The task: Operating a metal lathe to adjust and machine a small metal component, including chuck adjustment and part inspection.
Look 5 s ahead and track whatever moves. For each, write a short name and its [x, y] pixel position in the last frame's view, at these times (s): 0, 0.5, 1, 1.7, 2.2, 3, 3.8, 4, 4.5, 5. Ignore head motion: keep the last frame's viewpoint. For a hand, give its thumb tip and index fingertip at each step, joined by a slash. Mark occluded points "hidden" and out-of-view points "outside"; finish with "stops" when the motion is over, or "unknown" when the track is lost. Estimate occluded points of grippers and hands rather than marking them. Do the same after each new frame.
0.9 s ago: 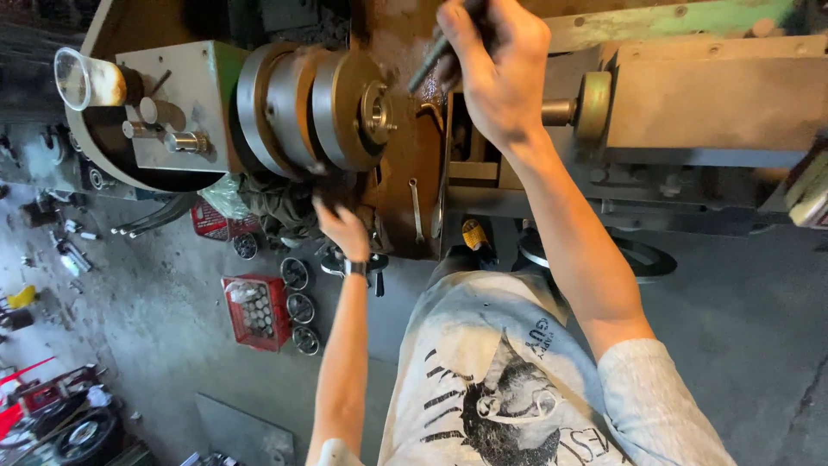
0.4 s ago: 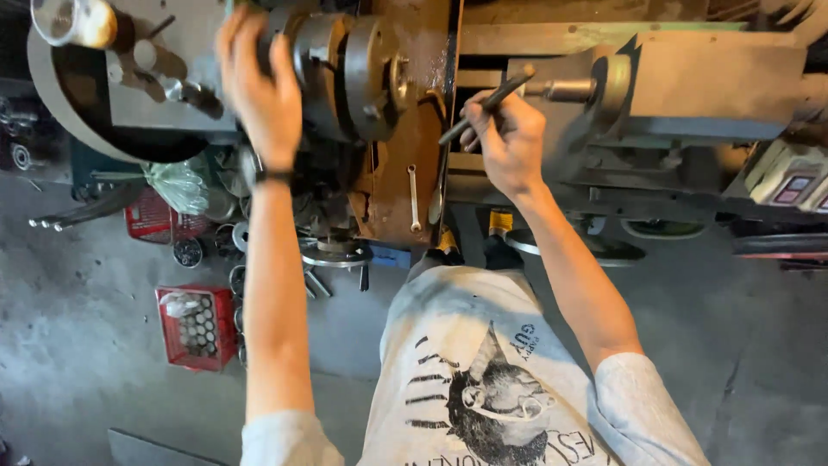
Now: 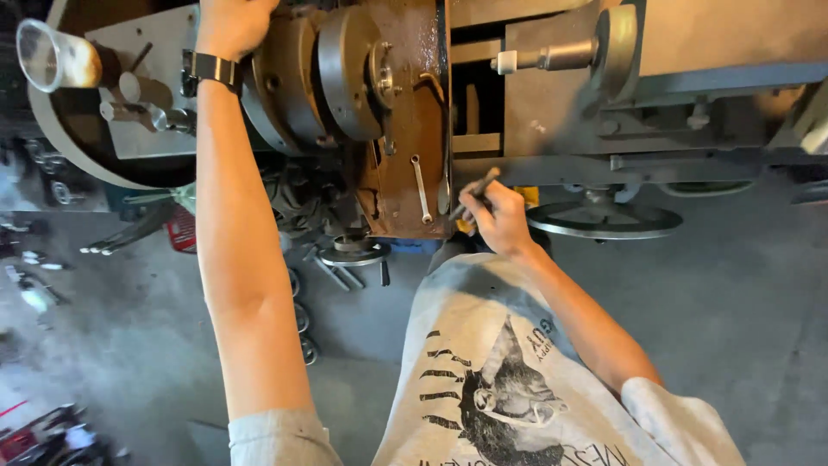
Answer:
dark metal rod: [475, 193] [503, 203] [502, 186] [489, 113] [451, 150] [411, 190] stops
round metal lathe chuck: [317, 78] [347, 50] [362, 41] [338, 41] [325, 54] hidden [313, 75] [315, 77] [318, 76] [309, 82]
small silver wrench: [420, 189] [420, 189] [420, 189] [420, 189] [420, 189] [416, 180] [432, 135] [428, 115] [419, 114] [407, 118]
left hand: outside [253, 87]/[224, 74] [243, 79]/[225, 59] [249, 62]/[217, 32] [260, 6]/[252, 18] unknown
right hand: [463, 195]/[463, 199] [493, 204]/[490, 207] [491, 187]/[490, 190] [480, 109]/[474, 123] outside [427, 183]/[416, 185] [422, 120]/[426, 108] [411, 94]/[416, 78] [404, 92]/[409, 83] [402, 102]/[401, 90]

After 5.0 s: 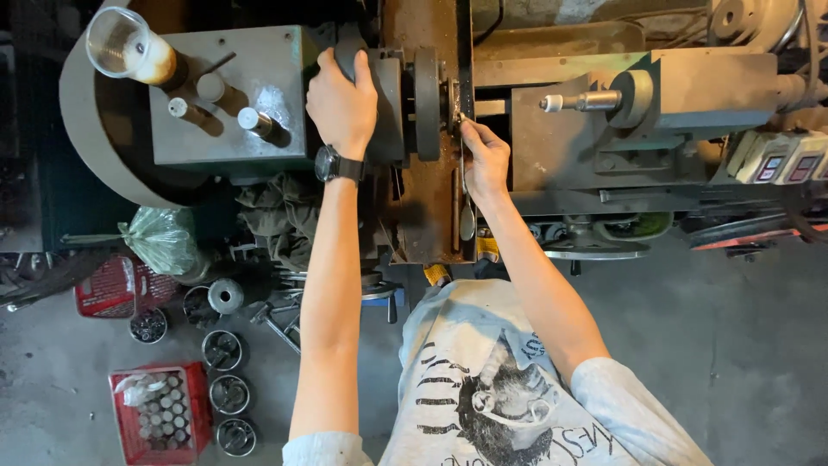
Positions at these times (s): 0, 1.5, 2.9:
small silver wrench: [461, 145] [459, 139] [423, 185]
dark olive rag: [277, 216] [277, 216] [307, 256]
left hand: [359, 54]/[330, 50] [364, 105]/[334, 80] [285, 243]/[251, 232]
right hand: [466, 129]/[463, 120] [460, 132]/[458, 123] [262, 253]/[254, 230]

